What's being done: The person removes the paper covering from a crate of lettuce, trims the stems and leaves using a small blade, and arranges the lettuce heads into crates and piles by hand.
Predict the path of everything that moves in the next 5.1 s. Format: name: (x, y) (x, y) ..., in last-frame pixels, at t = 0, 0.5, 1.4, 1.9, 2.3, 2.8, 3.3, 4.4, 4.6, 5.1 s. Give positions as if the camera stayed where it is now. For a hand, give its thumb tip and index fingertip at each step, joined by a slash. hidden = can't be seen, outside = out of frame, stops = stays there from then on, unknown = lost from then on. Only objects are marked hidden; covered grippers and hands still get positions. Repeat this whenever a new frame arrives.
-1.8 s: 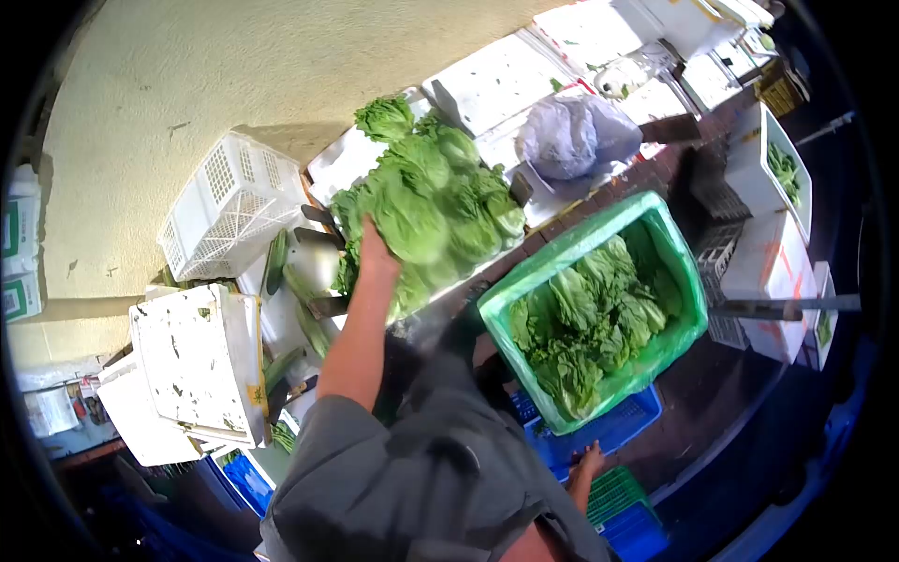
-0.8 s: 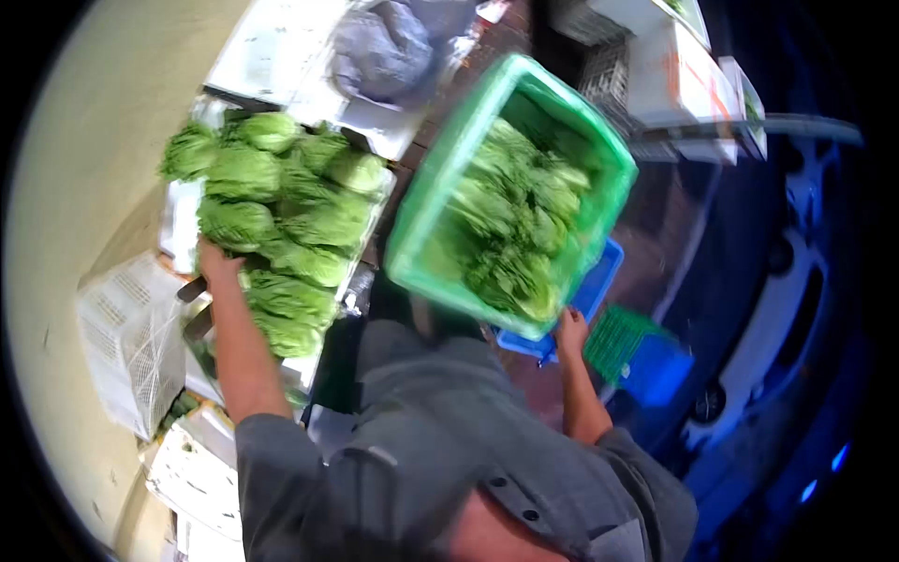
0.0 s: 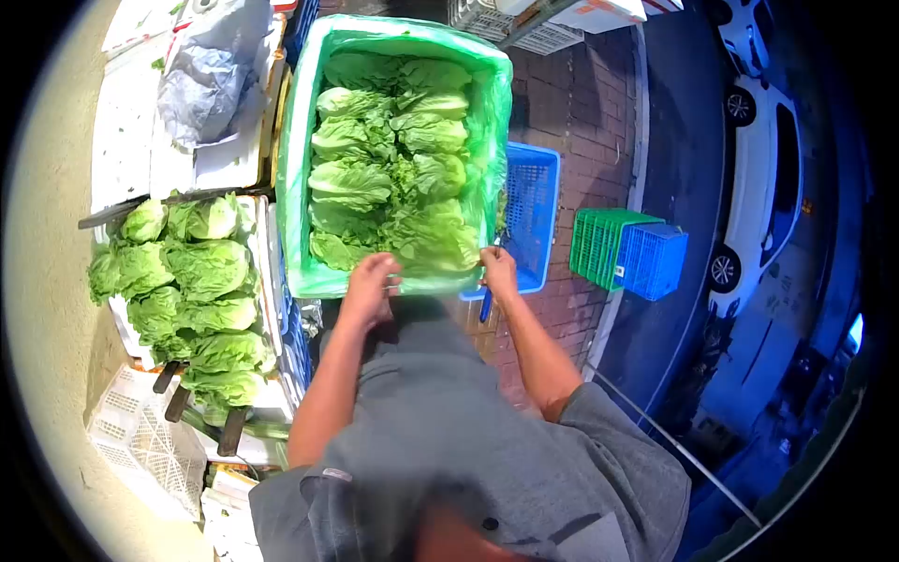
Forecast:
small blue-handled knife: (487, 295) (459, 269) (479, 300) (492, 302) (496, 302) (497, 303) (497, 303) (508, 297) (510, 287) (514, 308)
green lettuce head: (438, 246) (425, 250) (409, 251) (420, 255) (429, 258) (432, 260) (431, 261) (447, 261) (447, 258) (333, 266)
left hand: (389, 261)/(390, 256) (410, 224)/(419, 240) (399, 235)/(424, 239) (416, 238)/(441, 247) (427, 239)/(451, 248) (430, 243)/(453, 253) (423, 242)/(443, 253) (448, 239)/(465, 252) (442, 234)/(461, 244) (298, 291)/(318, 254)
right hand: (484, 251)/(483, 253) (446, 262)/(455, 254) (442, 302)/(457, 262) (453, 303)/(464, 265) (462, 304)/(471, 268) (467, 308)/(469, 273) (475, 306)/(472, 276) (489, 297)/(486, 272) (503, 287)/(502, 266) (536, 254)/(519, 260)

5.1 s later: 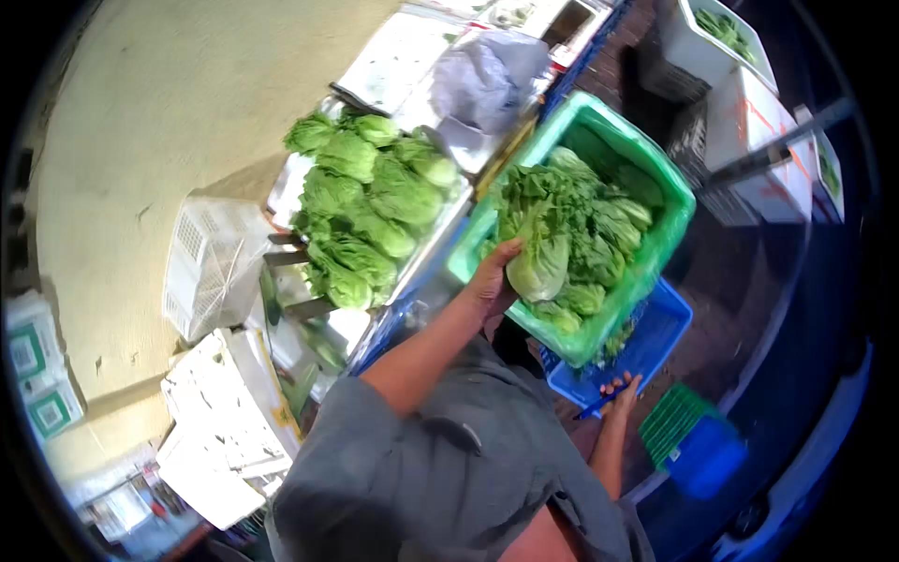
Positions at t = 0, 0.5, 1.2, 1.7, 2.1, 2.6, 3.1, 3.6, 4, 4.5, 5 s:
small blue-handled knife: (596, 406) (604, 369) (594, 370) (586, 370) (584, 386) (575, 414) (580, 410) (572, 366) (565, 324) (560, 334) (612, 345)
green lettuce head: (535, 250) (285, 200) (324, 210) stops
green lettuce head: (552, 231) (552, 231) (552, 231) (552, 231) (554, 230) (554, 233) (558, 232) (559, 235) (582, 267) (573, 271) (599, 301)
left hand: (517, 236)/(536, 233) (297, 203)/(281, 214) (335, 207)/(314, 225) (325, 187)/(317, 190) (539, 216)/(518, 217) (539, 209)/(527, 219) (546, 217)/(527, 214) (555, 244)/(532, 224) (565, 320)/(578, 283) (559, 261)/(569, 265) (601, 270)/(608, 283)
right hand: (642, 373)/(625, 372) (627, 346)/(611, 351) (625, 336)/(616, 339) (604, 326)/(605, 328) (604, 349)/(604, 347) (599, 377)/(598, 376) (603, 371)/(601, 371) (585, 321)/(588, 316) (606, 282)/(585, 270) (602, 285)/(580, 272) (613, 346)/(624, 330)

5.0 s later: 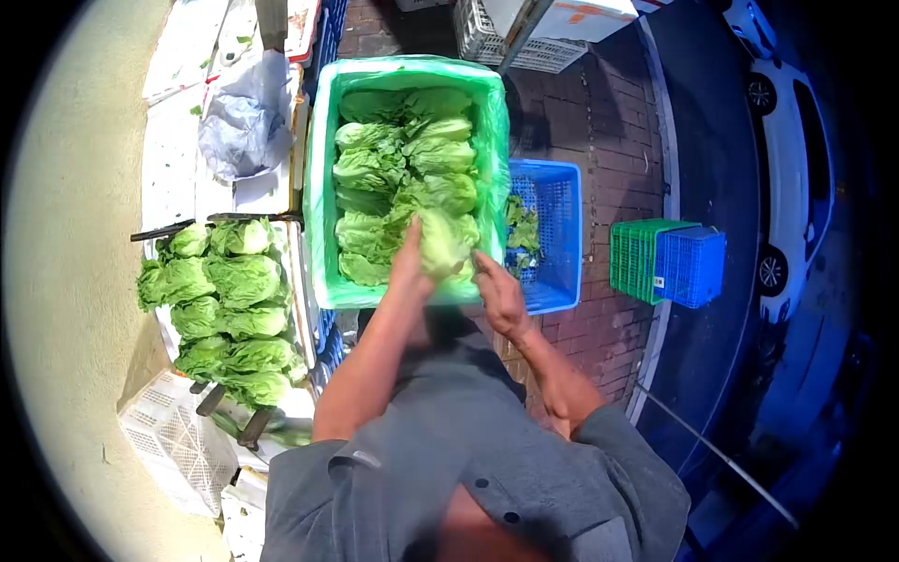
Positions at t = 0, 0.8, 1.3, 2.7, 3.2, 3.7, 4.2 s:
small blue-handled knife: (479, 274) (509, 302) (518, 303) (542, 312) (546, 302) hidden hidden
green lettuce head: (441, 242) (462, 250) (464, 252) (434, 227) (182, 370) (200, 378) (206, 383)
left hand: (415, 219)/(436, 220) (446, 228)/(471, 230) (452, 230)/(477, 235) (428, 228)/(433, 227) (185, 361)/(184, 362) (196, 368)/(207, 383) (194, 381)/(194, 403)
right hand: (479, 276)/(481, 250) (482, 298)/(497, 260) (485, 300)/(496, 265) (574, 264)/(568, 263) (544, 260)/(543, 262) (501, 252)/(502, 257) (505, 245)/(506, 251)

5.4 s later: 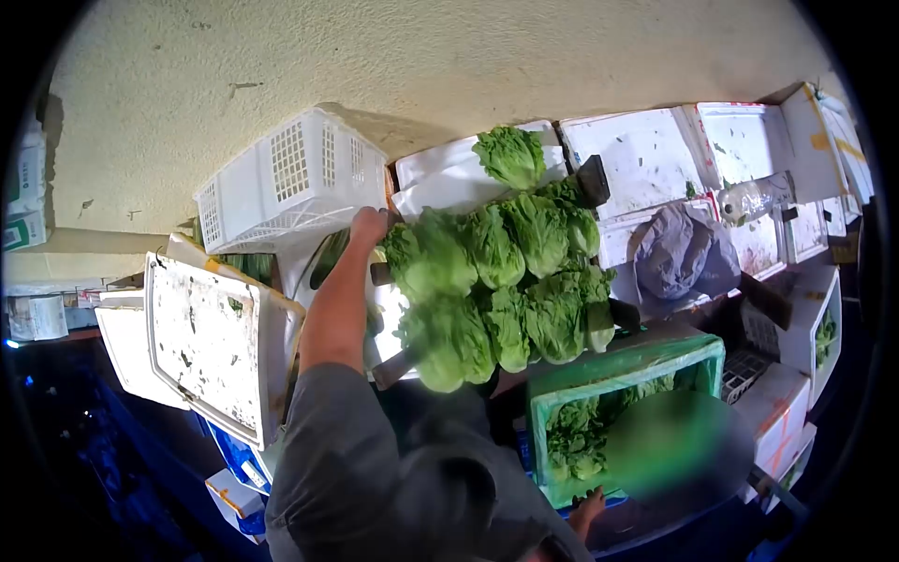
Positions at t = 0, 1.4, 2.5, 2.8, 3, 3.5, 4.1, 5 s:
small blue-handled knife: hidden (518, 541) (570, 510) (584, 503) (575, 494) (603, 510) (592, 533) (593, 531)
green lettuce head: hidden (641, 392) (656, 448) (627, 481) (610, 457) (616, 463) (614, 477) (611, 482)
left hand: (385, 216)/(375, 224) (639, 381)/(629, 367) (646, 454)/(651, 437) (591, 508)/(617, 505) (616, 471)/(622, 441) (629, 451)/(625, 453) (622, 468)/(620, 476) (619, 473)/(617, 482)
right hand: (604, 487)/(596, 489) (552, 526)/(547, 524) (609, 497)/(608, 487) (631, 497)/(628, 474) (627, 478)/(620, 457) (622, 500)/(624, 488) (597, 515)/(619, 513) (595, 520)/(617, 519)

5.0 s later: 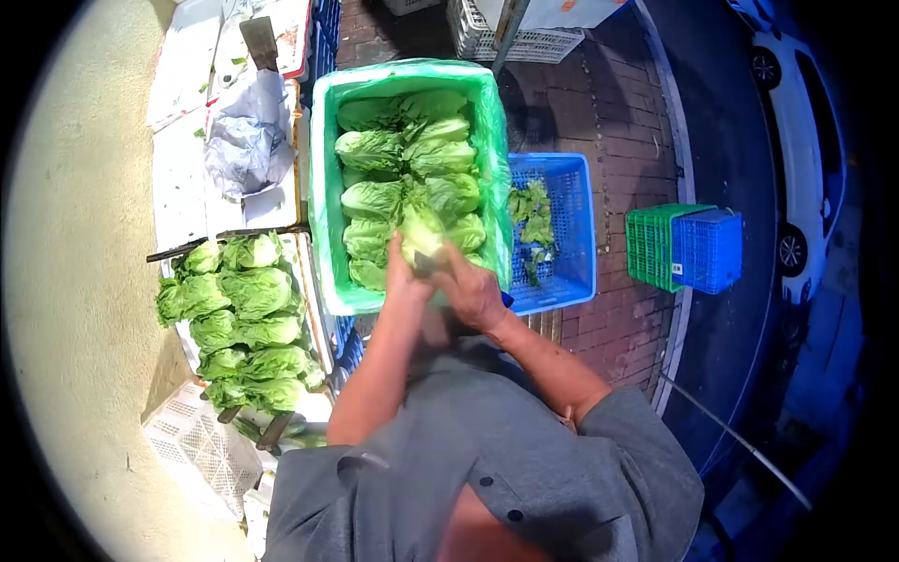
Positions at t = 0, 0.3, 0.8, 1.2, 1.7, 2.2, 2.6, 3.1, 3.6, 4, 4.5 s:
small blue-handled knife: (461, 278) (476, 276) (475, 275) (472, 264) (536, 308) (474, 285) (450, 285) (432, 274) (439, 291) (500, 301) (539, 340)
green lettuce head: (423, 235) (424, 235) (429, 233) (435, 235) (468, 224) (245, 298) (170, 352) (181, 326) stops
left hand: (395, 232)/(424, 226) (398, 234)/(426, 228) (405, 228)/(431, 223) (409, 227)/(433, 222) (449, 215)/(465, 212) (217, 323)/(229, 305) (159, 357)/(172, 369) (169, 330)/(179, 338) (146, 319)/(146, 315) (347, 153)/(344, 164) (353, 131)/(343, 152)
right hand: (436, 279)/(449, 241) (445, 274)/(450, 244) (452, 272)/(457, 242) (471, 269)/(469, 245) (565, 253)/(539, 254) (467, 222)/(455, 234) (427, 221)/(426, 235) (408, 231)/(414, 243) (414, 246)/(417, 250) (482, 257)/(482, 254) (529, 297)/(526, 298)

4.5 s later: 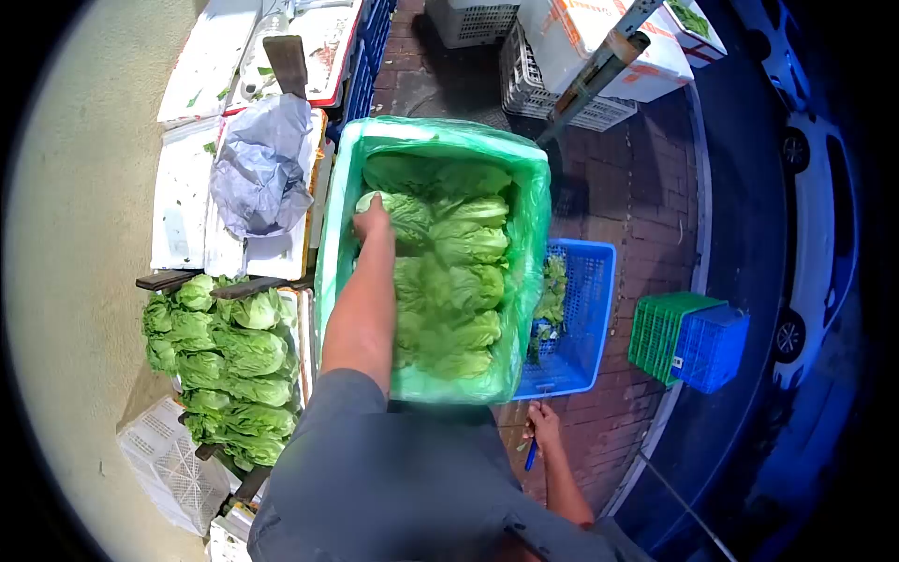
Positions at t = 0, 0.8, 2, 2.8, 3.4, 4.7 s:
small blue-handled knife: (532, 450) (475, 365) (471, 366) (471, 384) (476, 390) (535, 411)
green lettuce head: (393, 218) (416, 242) (414, 329) (441, 338) (449, 343) (507, 340)
left hand: (379, 195)/(364, 214) (424, 261)/(391, 253) (384, 322)/(411, 315) (412, 334)/(440, 328) (425, 340)/(451, 336) (500, 345)/(504, 327)
right hand: (532, 407)/(528, 406) (461, 318)/(466, 302) (467, 370)/(468, 341) (453, 390)/(476, 355) (464, 395)/(484, 363) (553, 379)/(549, 379)

